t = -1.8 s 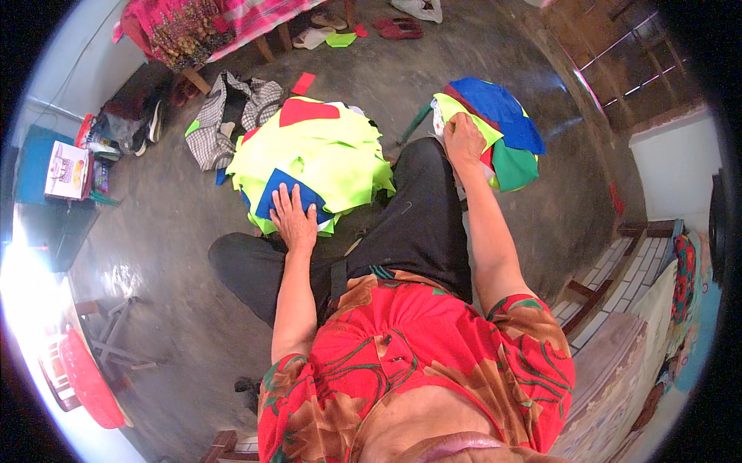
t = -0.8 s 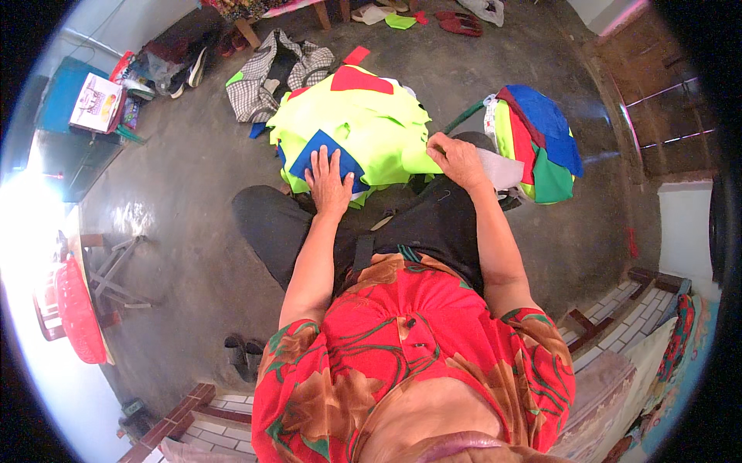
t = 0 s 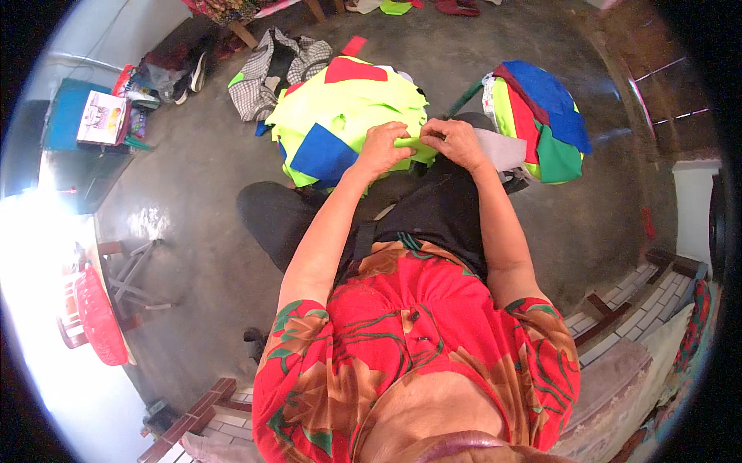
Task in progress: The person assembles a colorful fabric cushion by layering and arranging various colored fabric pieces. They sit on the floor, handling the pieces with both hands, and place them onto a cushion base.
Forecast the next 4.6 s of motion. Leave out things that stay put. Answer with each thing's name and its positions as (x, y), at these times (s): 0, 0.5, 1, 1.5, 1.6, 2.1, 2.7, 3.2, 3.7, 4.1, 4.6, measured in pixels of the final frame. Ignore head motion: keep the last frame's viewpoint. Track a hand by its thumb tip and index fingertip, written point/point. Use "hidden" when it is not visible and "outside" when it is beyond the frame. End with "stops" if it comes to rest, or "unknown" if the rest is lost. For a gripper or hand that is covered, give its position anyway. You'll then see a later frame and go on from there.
neon yellow fabric piece: (413, 144) (393, 128) (387, 136) hidden hidden hidden hidden hidden hidden hidden hidden
light grey fabric piece: (501, 150) (501, 150) (501, 150) (501, 150) (501, 150) (476, 137) (401, 170) (330, 93) (307, 93) stops
left hand: (414, 152)/(409, 137) (364, 127)/(361, 115) (367, 172)/(363, 159) (368, 180)/(362, 166) (369, 179)/(363, 166) (373, 175)/(366, 163) (396, 176)/(398, 179) (336, 100)/(338, 92) (292, 112)/(288, 109) (290, 124)/(285, 117) (284, 132)/(275, 124)
right hand: (423, 140)/(426, 135) (424, 128)/(427, 123) (425, 128)/(428, 125) (440, 134)/(441, 122) (463, 133)/(467, 116) (478, 147)/(484, 137) (421, 177)/(419, 157) (445, 152)/(448, 138) (446, 150)/(447, 143) stops

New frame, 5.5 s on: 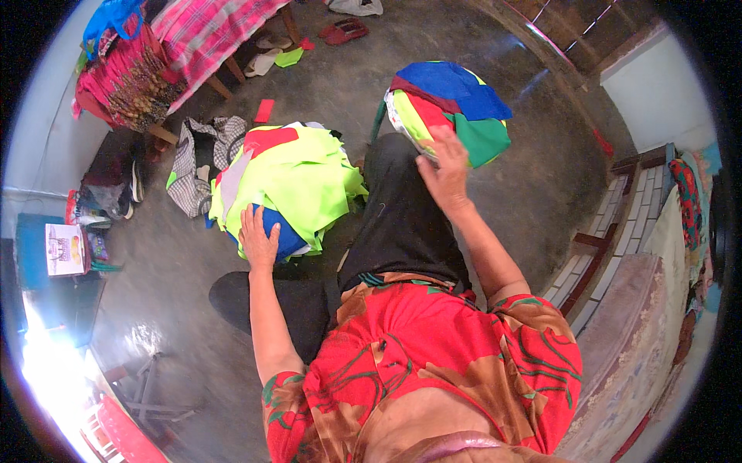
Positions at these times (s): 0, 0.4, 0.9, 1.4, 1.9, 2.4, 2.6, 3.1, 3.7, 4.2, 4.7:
green fabric piece: (482, 139) (485, 134) (443, 143) (357, 212) (353, 236) (333, 229) (314, 241) (247, 193) (252, 190) stops
right hand: (423, 161)/(425, 143) (468, 149)/(470, 137) (462, 137)/(458, 132) (356, 193)/(351, 196) (351, 224)/(344, 229) (346, 207)/(338, 208) stops

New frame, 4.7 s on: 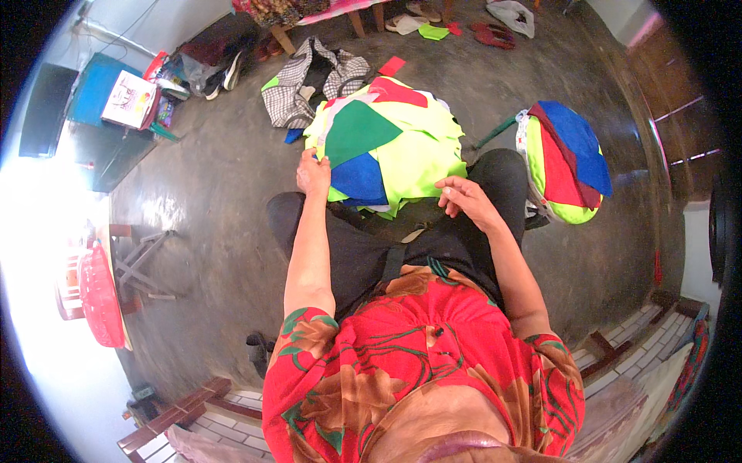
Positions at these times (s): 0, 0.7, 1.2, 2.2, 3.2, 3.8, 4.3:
maroon fabric piece: (567, 157) (567, 157) (567, 157) (559, 139) (489, 128) (451, 152) (441, 162)
large blue fabric piece: (579, 145) (579, 145) (579, 145) (575, 138) (465, 174) (440, 189) (442, 201)
left hand: (324, 160)/(312, 151) (357, 169)/(353, 150) (356, 170)/(352, 150) (356, 172)/(352, 151) (364, 169)/(359, 149) (358, 172)/(354, 151) (408, 165)/(418, 163)
right hand: (445, 189)/(435, 188) (438, 190)/(428, 187) (556, 159)/(559, 152) (563, 148)/(568, 145) (503, 132)/(494, 127) (466, 137)/(451, 132) (461, 145)/(441, 137)

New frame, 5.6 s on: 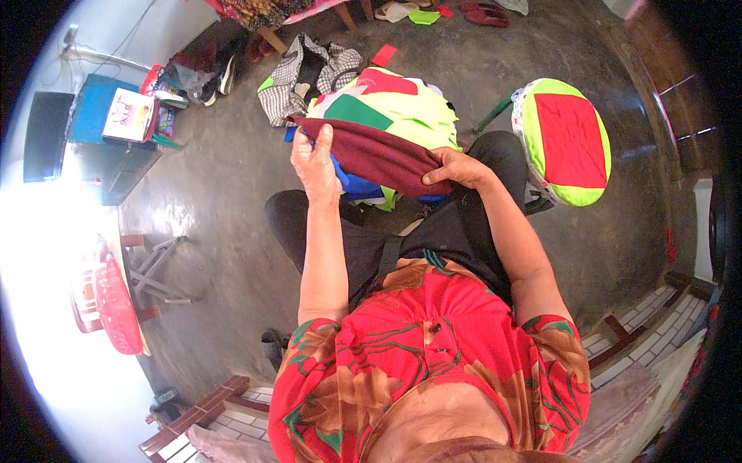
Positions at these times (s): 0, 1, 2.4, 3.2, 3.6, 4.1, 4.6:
maroon fabric piece: (377, 155) (394, 120) (394, 124) (394, 124) (394, 124) (390, 125) (398, 121)
small blue fabric piece: (351, 179) (378, 123) (388, 135) stops
large blue fabric piece: (432, 197) (423, 180) (428, 176) (430, 175) stops
left hand: (328, 127)/(320, 116) (376, 138)/(385, 127) (377, 174)/(377, 156) (378, 172)/(379, 155) (372, 160)/(373, 146) (371, 104)/(359, 110) (401, 108)/(392, 85)
right hand: (424, 181)/(407, 166) (422, 163)/(428, 143) (423, 150)/(431, 147) (433, 167)/(434, 137) (441, 160)/(436, 135) (437, 154)/(428, 139) (431, 157)/(419, 144)

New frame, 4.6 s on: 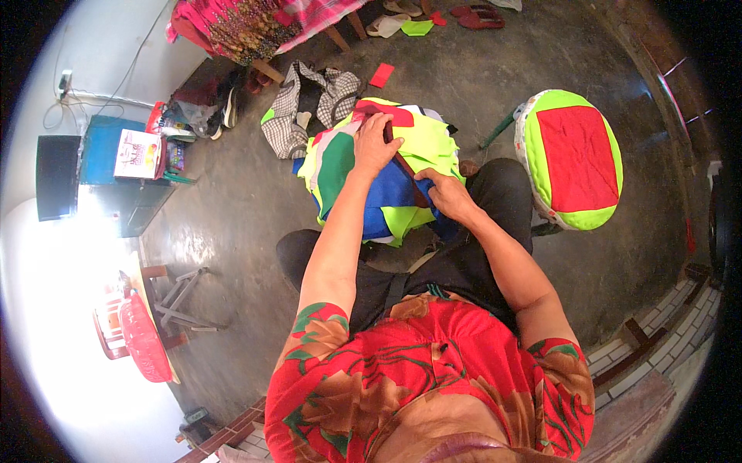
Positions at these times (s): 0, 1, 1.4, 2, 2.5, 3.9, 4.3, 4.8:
maroon fabric piece: (397, 156) (399, 152) (390, 145) (390, 145) (390, 145) (382, 168) (388, 169) (384, 163)
small blue fabric piece: (392, 185) (392, 185) (384, 176) (377, 182) (392, 182) (413, 165) (409, 163) (408, 159)
left hand: (399, 140)/(388, 117) (388, 141)/(377, 130) (375, 180)/(352, 168) (371, 178)/(366, 179) (412, 186)/(408, 187) (370, 156)/(367, 146) (380, 141)/(380, 128) (386, 134)/(381, 125)
right hand: (433, 191)/(420, 178) (430, 181)/(426, 173) (423, 200)/(432, 183) (423, 180)/(421, 186) (415, 188)/(413, 173) (428, 168)/(424, 166) (426, 171)/(422, 169) (426, 174)/(422, 172)

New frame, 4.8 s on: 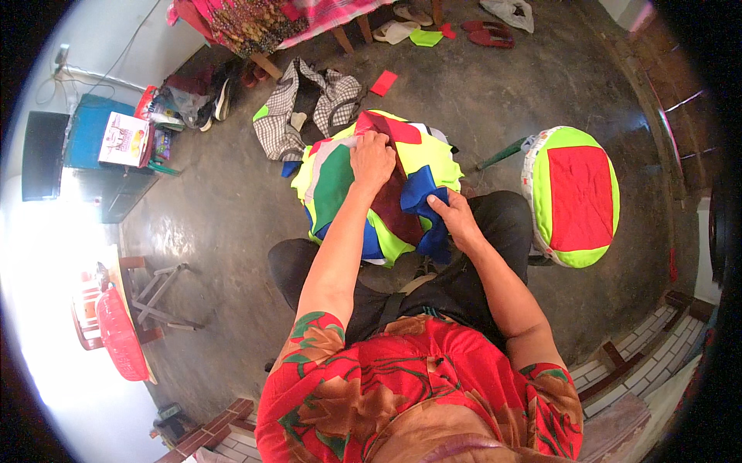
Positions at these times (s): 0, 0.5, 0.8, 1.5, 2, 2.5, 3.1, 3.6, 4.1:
small blue fabric piece: (419, 188) (419, 187) (421, 185) (438, 168) (412, 187) (394, 199) (414, 146) stops
large blue fabric piece: (434, 229) (434, 229) (434, 230) (438, 211) (437, 231) (441, 211) (441, 211) (438, 215) (437, 218)
left hand: (389, 149)/(385, 139) (416, 154)/(403, 131) (383, 158)/(377, 138) (384, 209)/(375, 193) (417, 219)/(415, 201) (386, 205)/(389, 206) (410, 164)/(398, 152) (416, 171)/(400, 161) (417, 169)/(404, 164)
right hand: (428, 198)/(424, 195) (428, 199)/(423, 194) (429, 194)/(425, 190) (449, 177)/(444, 173) (434, 194)/(424, 190) (439, 185)/(433, 179) (440, 183)/(434, 180) (436, 186)/(430, 184) (433, 187)/(427, 185)

